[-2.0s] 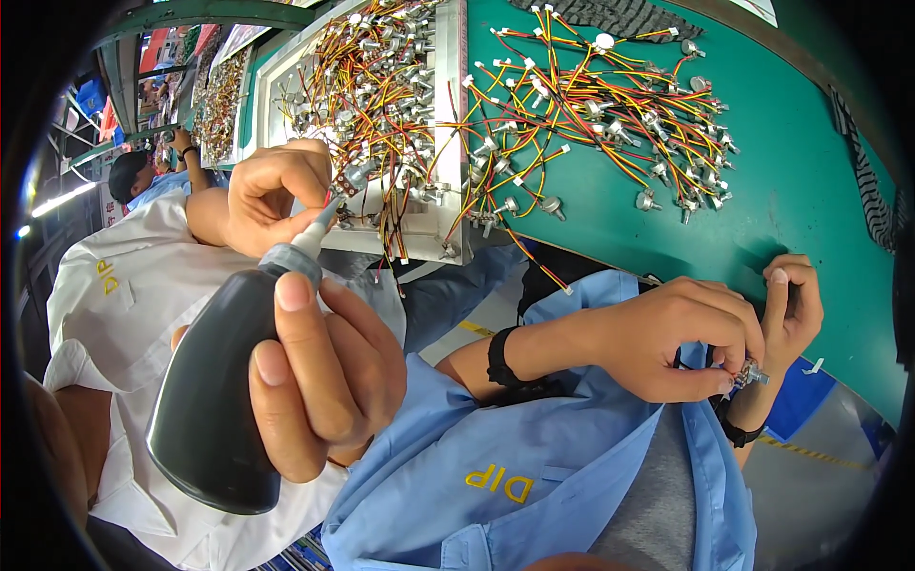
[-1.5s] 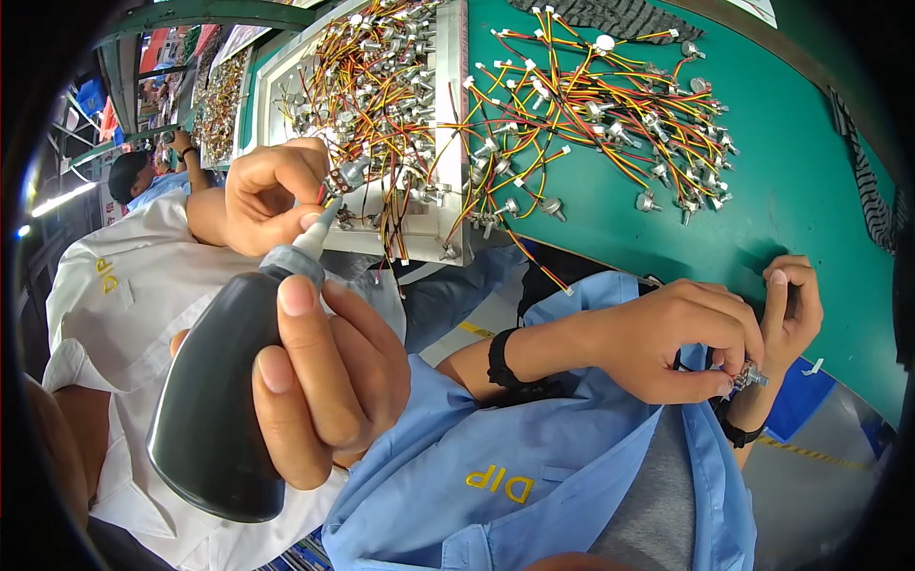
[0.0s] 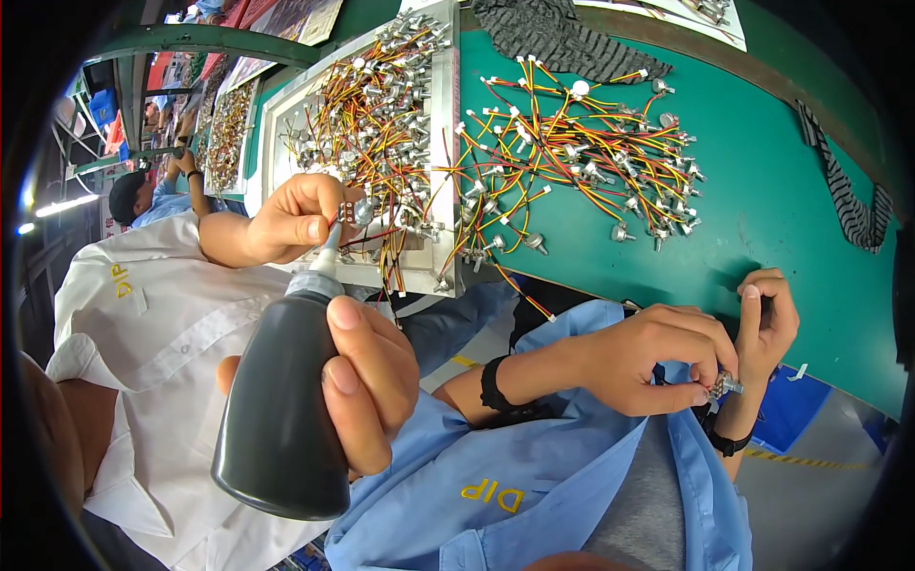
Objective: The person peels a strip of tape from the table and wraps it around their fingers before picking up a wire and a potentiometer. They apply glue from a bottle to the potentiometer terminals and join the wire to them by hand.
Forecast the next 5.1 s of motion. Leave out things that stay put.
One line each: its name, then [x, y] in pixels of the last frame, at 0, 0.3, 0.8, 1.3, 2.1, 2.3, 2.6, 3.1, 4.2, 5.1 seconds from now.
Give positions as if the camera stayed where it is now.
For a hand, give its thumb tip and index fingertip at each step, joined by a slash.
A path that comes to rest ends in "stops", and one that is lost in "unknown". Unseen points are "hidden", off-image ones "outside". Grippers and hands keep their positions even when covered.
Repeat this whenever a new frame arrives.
potentiometer with colored wires: [725, 384] [726, 385] [726, 386] [729, 383] [728, 322] [727, 319] [723, 324] [719, 327] [744, 338] [735, 301]
left hand: [700, 395]/[693, 393] [700, 397]/[694, 394] [700, 397]/[696, 393] [701, 396]/[697, 390] [706, 353]/[718, 338] [707, 356]/[717, 336] [710, 350]/[718, 337] [700, 346]/[713, 335] [712, 367]/[715, 360] [720, 323]/[722, 315]

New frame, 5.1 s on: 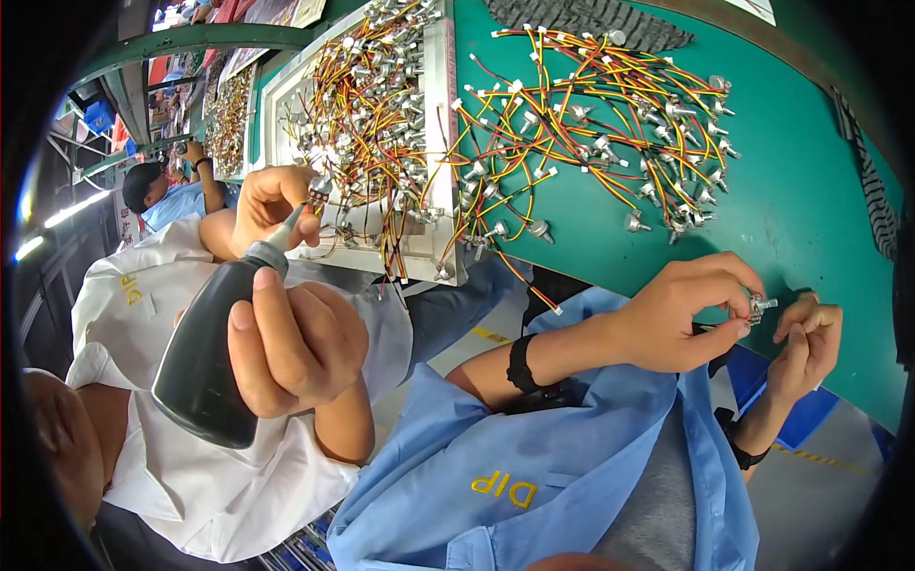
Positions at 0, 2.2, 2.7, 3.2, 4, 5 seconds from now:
right hand: [799, 323]/[805, 329] [789, 304]/[797, 312] [789, 304]/[797, 312] [789, 304]/[797, 312] [788, 304]/[796, 311] [795, 288]/[801, 298]

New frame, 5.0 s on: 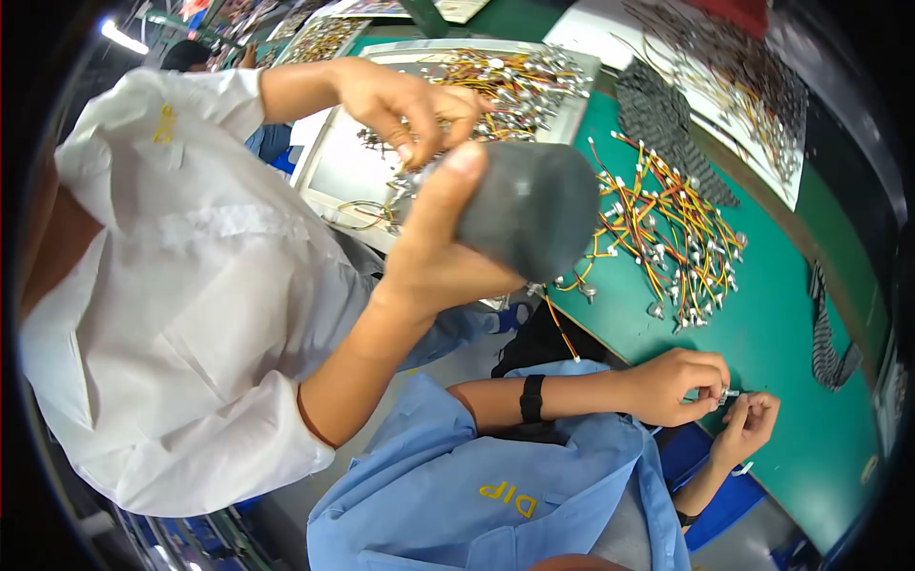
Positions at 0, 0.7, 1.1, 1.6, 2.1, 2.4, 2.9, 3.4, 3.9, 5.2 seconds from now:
potentiometer with colored wires: [726, 394] [730, 394] [729, 396] [723, 398] [730, 377] [728, 402] [742, 420] [732, 382] [709, 386] [703, 377]
left hand: [710, 407]/[707, 400] [715, 405]/[712, 400] [713, 408]/[710, 401] [706, 408]/[704, 402] [713, 394]/[713, 389] [712, 402]/[713, 400] [740, 404]/[750, 407] [720, 390]/[737, 373] [700, 390]/[713, 386] [694, 384]/[710, 367]
right hand: [745, 394]/[748, 402] [764, 387]/[757, 388] [759, 387]/[752, 389] [750, 391]/[746, 391] [746, 402]/[743, 398] [723, 424]/[736, 402] [732, 426]/[739, 419] [729, 392]/[726, 389] [711, 408]/[710, 400] [750, 398]/[748, 396]

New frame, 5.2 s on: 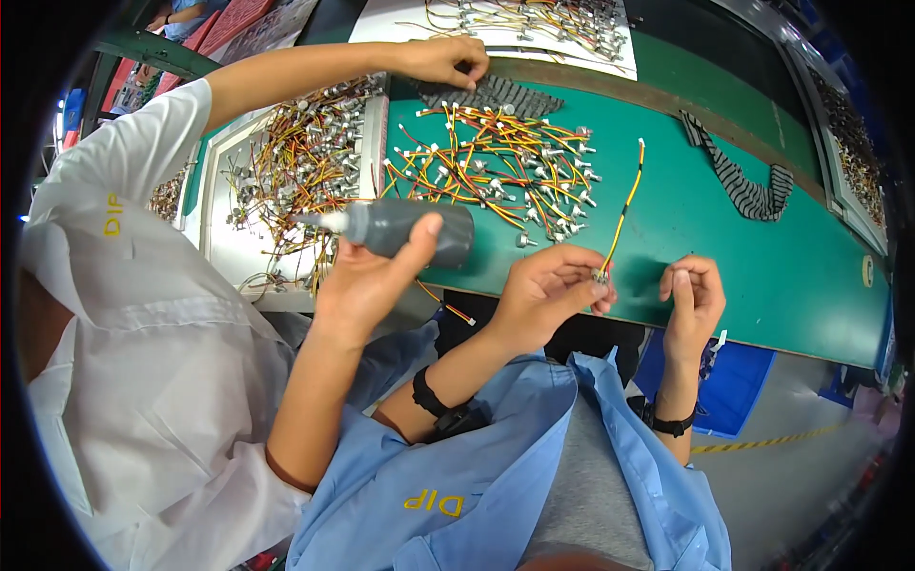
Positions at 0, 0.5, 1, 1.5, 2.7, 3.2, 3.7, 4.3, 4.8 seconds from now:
potentiometer with colored wires: [602, 277] [619, 288] [609, 296] [599, 259] [626, 295] [635, 300] [645, 295] [638, 291] [693, 268]
left hand: [595, 289]/[603, 264] [614, 300]/[628, 282] [600, 305]/[620, 293] [600, 291]/[611, 280] [613, 302]/[606, 305] [624, 306]/[615, 311] [626, 307]/[619, 310] [619, 302]/[615, 304] [613, 317]/[612, 308]
right hand: [674, 270]/[673, 269] [679, 271]/[680, 262] [634, 309]/[630, 299] [607, 292]/[606, 286] [653, 280]/[640, 272] [646, 291]/[644, 300] [660, 283]/[653, 297] [654, 282]/[649, 295] [698, 267]/[679, 278]

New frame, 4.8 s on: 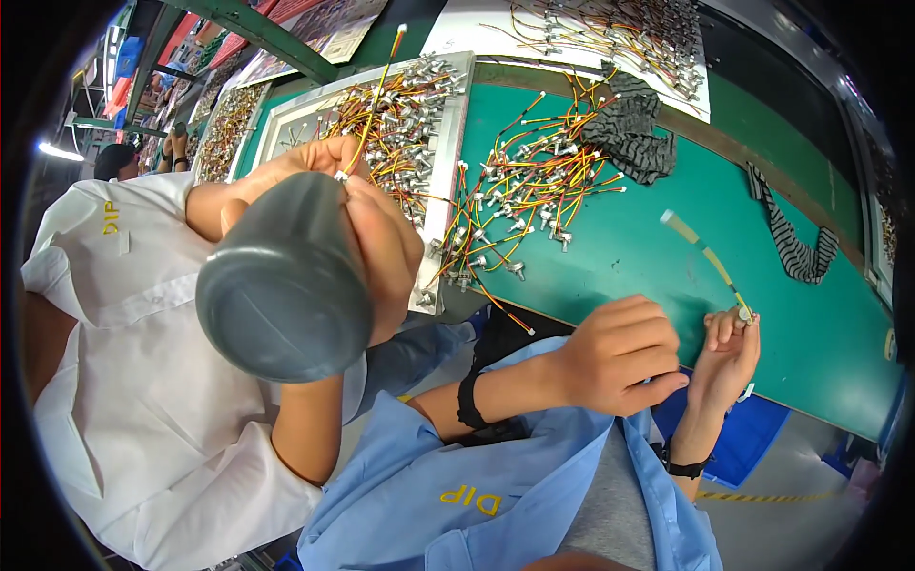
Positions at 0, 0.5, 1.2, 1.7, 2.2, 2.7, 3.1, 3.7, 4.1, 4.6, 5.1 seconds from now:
potentiometer with colored wires: [746, 317] [688, 318] stops
left hand: [676, 352]/[679, 341] [675, 326]/[687, 300] [678, 317]/[690, 299] stops
right hand: [751, 316]/[732, 326] [694, 322]/[677, 333] [687, 326]/[680, 332] [688, 329]/[681, 334] [689, 328]/[682, 334] [691, 331]/[687, 335] [693, 328]/[700, 333] stops

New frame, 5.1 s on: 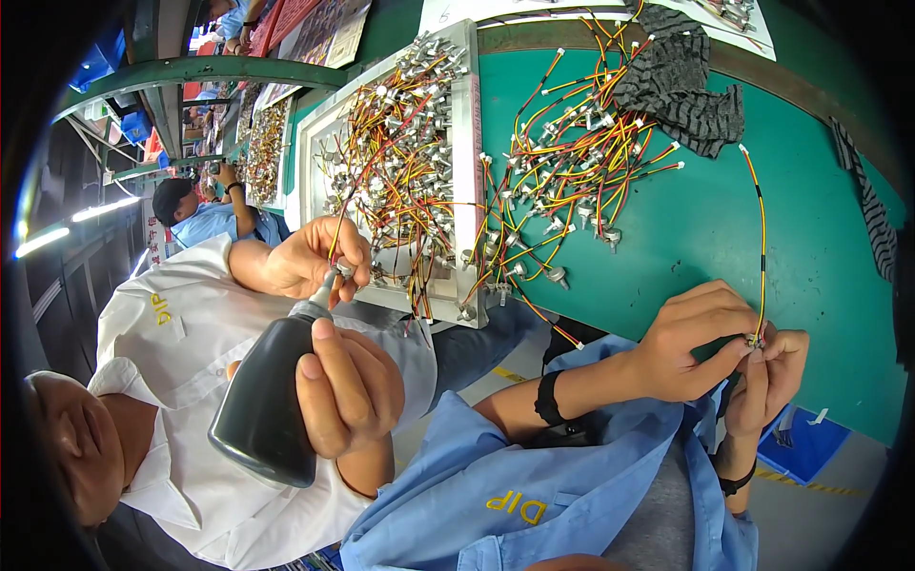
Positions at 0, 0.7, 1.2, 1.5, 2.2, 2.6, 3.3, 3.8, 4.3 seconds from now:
potentiometer with colored wires: [755, 341] [750, 338] [754, 321] [755, 316] [756, 310] [750, 326] hidden hidden [727, 276]
dark gray glue bottle: [269, 397] [269, 397] [269, 397] [269, 397] [269, 397] [269, 397] [606, 339] outside [823, 437]
left hand: [741, 341]/[755, 327] [738, 340]/[752, 328] [741, 321]/[756, 305] [746, 326]/[760, 305] [745, 317]/[758, 298] [560, 183]/[605, 187] [588, 195]/[628, 200] [747, 309]/[752, 283] [723, 290]/[730, 256]
right hand: [758, 349]/[767, 352] [752, 334]/[760, 344] [767, 395]/[784, 386] [650, 421]/[667, 410] [660, 370]/[672, 381] [660, 391]/[679, 367] [637, 298]/[656, 225] [767, 365]/[831, 310] [787, 323]/[826, 296]

